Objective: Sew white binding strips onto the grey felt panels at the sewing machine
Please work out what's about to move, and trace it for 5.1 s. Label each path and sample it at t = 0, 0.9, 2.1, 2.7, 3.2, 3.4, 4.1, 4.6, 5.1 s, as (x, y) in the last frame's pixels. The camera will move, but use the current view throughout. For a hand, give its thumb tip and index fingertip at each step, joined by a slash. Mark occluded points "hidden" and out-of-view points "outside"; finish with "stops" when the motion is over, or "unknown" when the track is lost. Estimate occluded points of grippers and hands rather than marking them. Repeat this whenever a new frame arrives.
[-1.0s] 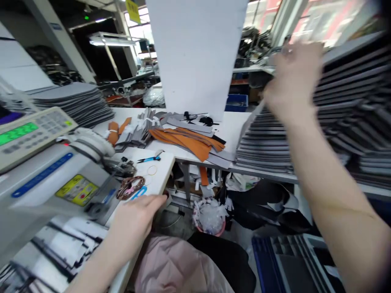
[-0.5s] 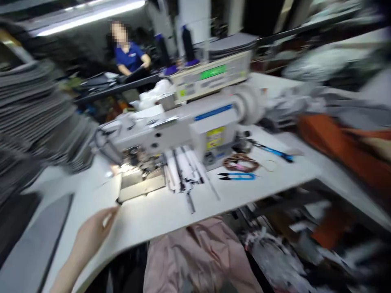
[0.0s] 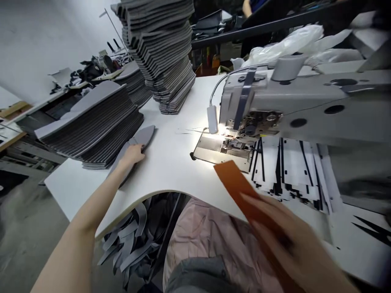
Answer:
small grey felt panel: (133, 151) (186, 189) (205, 175) (209, 176) (213, 184) (209, 188) (197, 187) (199, 179) (200, 176)
white binding strip with black edge: hidden hidden hidden hidden hidden hidden (222, 167) (297, 170) (215, 200)
left hand: (143, 155)/(143, 145) (204, 143)/(205, 143) (227, 146)/(219, 140) (219, 158)/(230, 156) (219, 158)/(230, 156) (219, 158)/(229, 156) (213, 151)/(216, 149) (214, 151)/(218, 153) (221, 157)/(226, 157)

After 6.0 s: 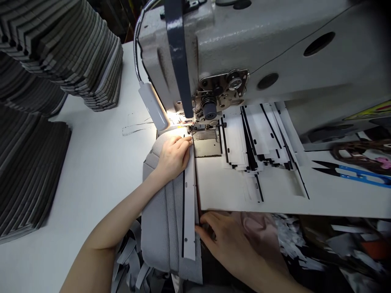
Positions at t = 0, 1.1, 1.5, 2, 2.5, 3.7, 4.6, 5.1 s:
small grey felt panel: (169, 208) (167, 186) (166, 178) (163, 169) (162, 157) (163, 141) (166, 137) (166, 136)
white binding strip with black edge: (189, 195) (192, 183) (191, 175) (189, 166) (189, 157) (189, 138) stops
left hand: (189, 148)/(192, 148) (192, 183)/(202, 169) (190, 171)/(199, 161) (189, 158)/(196, 151) (188, 156)/(197, 150) (189, 151)/(193, 148) (184, 155)/(193, 150) (186, 156)/(193, 149)
right hand: (200, 226)/(201, 230) (204, 215)/(195, 193) (199, 202)/(192, 183) (195, 207)/(192, 182) (197, 188)/(191, 167) (193, 162)/(195, 140) (196, 159)/(195, 165) (192, 158)/(193, 167)

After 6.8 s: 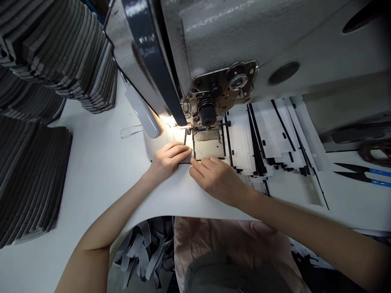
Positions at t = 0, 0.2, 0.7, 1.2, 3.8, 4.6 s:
small grey felt panel: (165, 138) (164, 136) (166, 127) (167, 126) (90, 248) (115, 259)
orange fabric strip: hidden hidden hidden hidden (96, 214) (160, 155)
large grey felt panel: hidden hidden hidden hidden outside (157, 258)
left hand: (185, 156)/(194, 153) (184, 151)/(194, 149) (183, 143)/(191, 141) (182, 138)/(187, 137) outside (145, 150)/(160, 145)
right hand: (197, 167)/(196, 172) (196, 162)/(197, 169) (197, 151)/(197, 159) (199, 148)/(196, 154) (79, 202)/(24, 183) (151, 187)/(152, 167)

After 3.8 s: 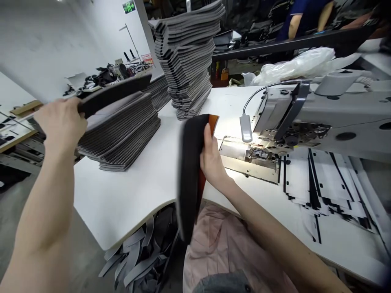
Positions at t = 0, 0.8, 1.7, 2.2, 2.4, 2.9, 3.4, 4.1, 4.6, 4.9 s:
small grey felt panel: (191, 175) (179, 200) hidden hidden hidden hidden hidden (211, 159) (210, 159) (212, 157)
orange fabric strip: (206, 159) (235, 154) (253, 163) hidden hidden hidden hidden (244, 198) hidden hidden
large grey felt panel: (110, 95) (206, 219) (223, 198) (223, 193) (223, 192) (225, 193) (224, 197) (214, 204) (215, 204) (217, 198)
white binding strip with black edge: hidden hidden hidden hidden hidden hidden hidden (330, 209) (265, 211) (250, 210)
left hand: (91, 109)/(84, 106) (229, 146)/(234, 149) (248, 155)/(239, 154) (249, 152)/(238, 151) (249, 153)/(239, 151) (248, 155)/(249, 159) (245, 163)/(255, 165) (245, 163)/(255, 163) (243, 161)/(250, 161) (244, 164)/(255, 165)
right hand: (204, 148)/(192, 129) (221, 170)/(223, 159) (252, 178)/(246, 185) (257, 175)/(249, 180) (255, 174)/(251, 180) (257, 174)/(249, 181) (255, 176)/(246, 179) (307, 176)/(305, 177) (262, 218)/(260, 235) (246, 219)/(250, 232)

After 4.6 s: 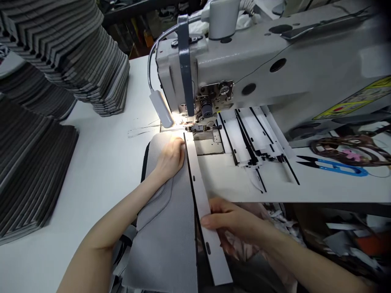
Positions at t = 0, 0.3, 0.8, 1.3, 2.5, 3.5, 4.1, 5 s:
large grey felt panel: (166, 213) (164, 208) (167, 200) (169, 200) (166, 181) (167, 162) (164, 151) (163, 145)
white binding strip with black edge: (203, 208) (195, 207) (190, 201) (195, 195) (191, 170) (191, 154) (191, 146) (191, 140)
left hand: (180, 148)/(187, 145) (182, 152)/(192, 147) (186, 154)/(192, 151) (189, 150)/(193, 148) (191, 145)/(193, 146) (193, 147)/(195, 147) (193, 147)/(193, 149) (191, 148)/(192, 152)
right hand: (198, 226)/(204, 239) (190, 226)/(198, 235) (199, 211)/(194, 211) (200, 204)/(197, 172) (195, 181)/(194, 160) (198, 168)/(193, 152) (194, 167)/(200, 144) (193, 155)/(199, 133)

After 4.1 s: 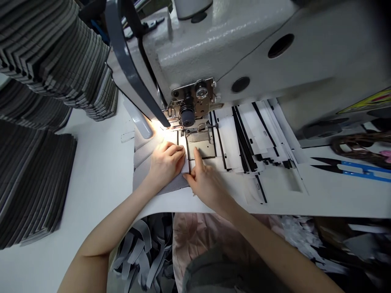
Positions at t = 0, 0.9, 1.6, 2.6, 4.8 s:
large grey felt panel: (154, 159) (153, 153) (153, 148) (148, 139) hidden
white binding strip with black edge: (183, 151) (183, 144) (182, 141) (181, 134) hidden
left hand: (184, 152)/(186, 154) (183, 154)/(185, 157) (176, 156)/(188, 153) (173, 142)/(182, 142) unknown
right hand: (187, 174)/(194, 147) (187, 160)/(192, 134) (196, 167)/(188, 167) (194, 151)/(184, 144) unknown

